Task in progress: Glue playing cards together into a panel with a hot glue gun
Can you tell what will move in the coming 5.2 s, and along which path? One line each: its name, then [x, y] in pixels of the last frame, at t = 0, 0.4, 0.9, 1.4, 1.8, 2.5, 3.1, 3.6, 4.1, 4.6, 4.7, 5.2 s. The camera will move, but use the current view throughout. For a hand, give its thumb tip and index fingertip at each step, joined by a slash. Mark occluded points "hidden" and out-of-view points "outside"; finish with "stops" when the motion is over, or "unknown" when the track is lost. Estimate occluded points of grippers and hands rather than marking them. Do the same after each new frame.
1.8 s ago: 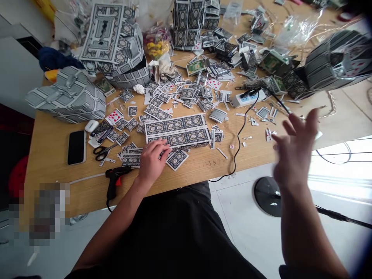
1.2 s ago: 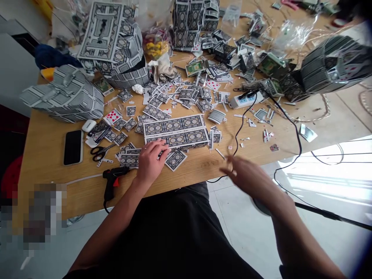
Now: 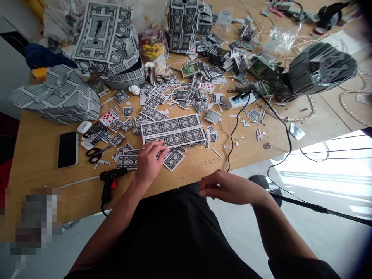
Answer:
black hot glue gun with red trigger: [109, 179] [109, 179] [109, 179] [109, 179] [109, 179] [109, 179] [109, 179] [109, 179] [109, 180] [101, 182] [99, 182] [92, 188]
left hand: [167, 149]/[168, 148] [167, 149]/[168, 148] [168, 149]/[167, 148] [168, 150]/[167, 148] [167, 149]/[168, 148] [167, 149]/[167, 148] [158, 157]/[162, 148] [105, 176]/[108, 184] [118, 186]/[106, 188] unknown
right hand: [199, 190]/[203, 197] [196, 154]/[202, 148] [186, 151]/[186, 150] [209, 130]/[193, 129] [197, 144]/[200, 145] [209, 138]/[215, 141] [214, 135]/[211, 134] [186, 142]/[183, 140] [169, 150]/[167, 148] [148, 173]/[146, 172] [140, 181]/[137, 175] [135, 188]/[130, 186]

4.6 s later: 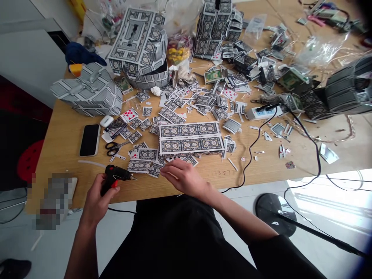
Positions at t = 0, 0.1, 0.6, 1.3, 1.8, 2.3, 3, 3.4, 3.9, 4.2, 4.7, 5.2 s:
black hot glue gun with red trigger: [116, 175] [114, 175] [111, 181] [104, 177] [113, 174] [149, 182] [167, 178] [171, 165] [177, 163] [180, 163] stops
right hand: [162, 174]/[160, 173] [153, 181]/[151, 174] [147, 187]/[142, 184] [136, 173]/[135, 162] [146, 181]/[144, 183] [207, 162]/[211, 164] [238, 138]/[237, 145] [210, 150]/[214, 137] [199, 157]/[199, 146] stops

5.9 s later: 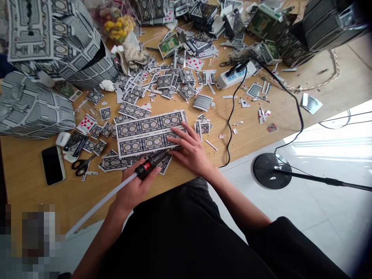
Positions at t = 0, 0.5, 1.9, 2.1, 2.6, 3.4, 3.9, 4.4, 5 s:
black hot glue gun with red trigger: [149, 164] [148, 166] [139, 170] [138, 170] [135, 169] [83, 192] [92, 192] [95, 193] [98, 193]
left hand: [158, 168]/[155, 168] [157, 169]/[152, 171] [148, 172]/[144, 176] [148, 173]/[143, 178] [145, 172]/[143, 173] [79, 190]/[99, 196] [80, 190]/[100, 204] unknown
right hand: [170, 151]/[167, 140] [170, 152]/[167, 140] [169, 151]/[168, 141] [169, 151]/[167, 141] [169, 151]/[167, 141] [169, 152]/[167, 141] [168, 152]/[166, 142] [168, 153]/[165, 142] [165, 155]/[163, 147]

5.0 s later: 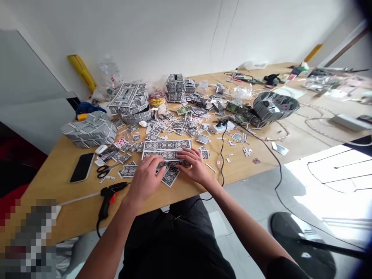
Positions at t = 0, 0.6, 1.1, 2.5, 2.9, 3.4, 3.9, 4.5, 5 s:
left hand: [162, 166]/[164, 162] [172, 162]/[174, 160] [172, 161]/[173, 160] [172, 163]/[176, 161] stops
right hand: [176, 165]/[175, 158] [177, 163]/[176, 161] [177, 163]/[176, 161] [178, 162]/[177, 160] [185, 166]/[183, 159] [186, 167]/[181, 159] [183, 169]/[178, 161] [190, 159]/[190, 158] [190, 189]/[193, 189]

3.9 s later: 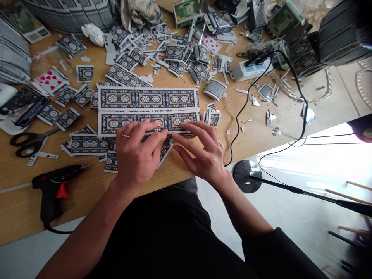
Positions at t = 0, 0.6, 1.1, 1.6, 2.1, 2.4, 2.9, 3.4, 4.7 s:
right hand: [179, 145]/[173, 136] [195, 134]/[198, 134] [193, 197]/[198, 193] [202, 171]/[204, 173] [200, 203]/[206, 203] [213, 147]/[216, 148] [206, 153]/[210, 154] [224, 142]/[212, 146] [204, 155]/[202, 161]

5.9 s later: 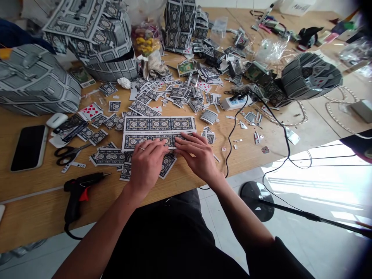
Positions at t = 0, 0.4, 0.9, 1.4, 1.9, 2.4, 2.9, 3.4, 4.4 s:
black hot glue gun with red trigger: [79, 188] [79, 188] [81, 185] [81, 189] [90, 187] [147, 164] [151, 163] [152, 163] [149, 168]
left hand: [166, 149]/[169, 149] [167, 149]/[170, 149] [83, 184]/[79, 194] [88, 195]/[74, 204] [110, 195]/[103, 196] [161, 172]/[154, 180] [165, 170]/[160, 181] [167, 169]/[161, 176] [164, 173]/[159, 179]
right hand: [176, 150]/[172, 147] [179, 150]/[175, 150] [209, 144]/[211, 143] [206, 140]/[205, 139] [199, 143]/[195, 140] [186, 164]/[188, 148] stops

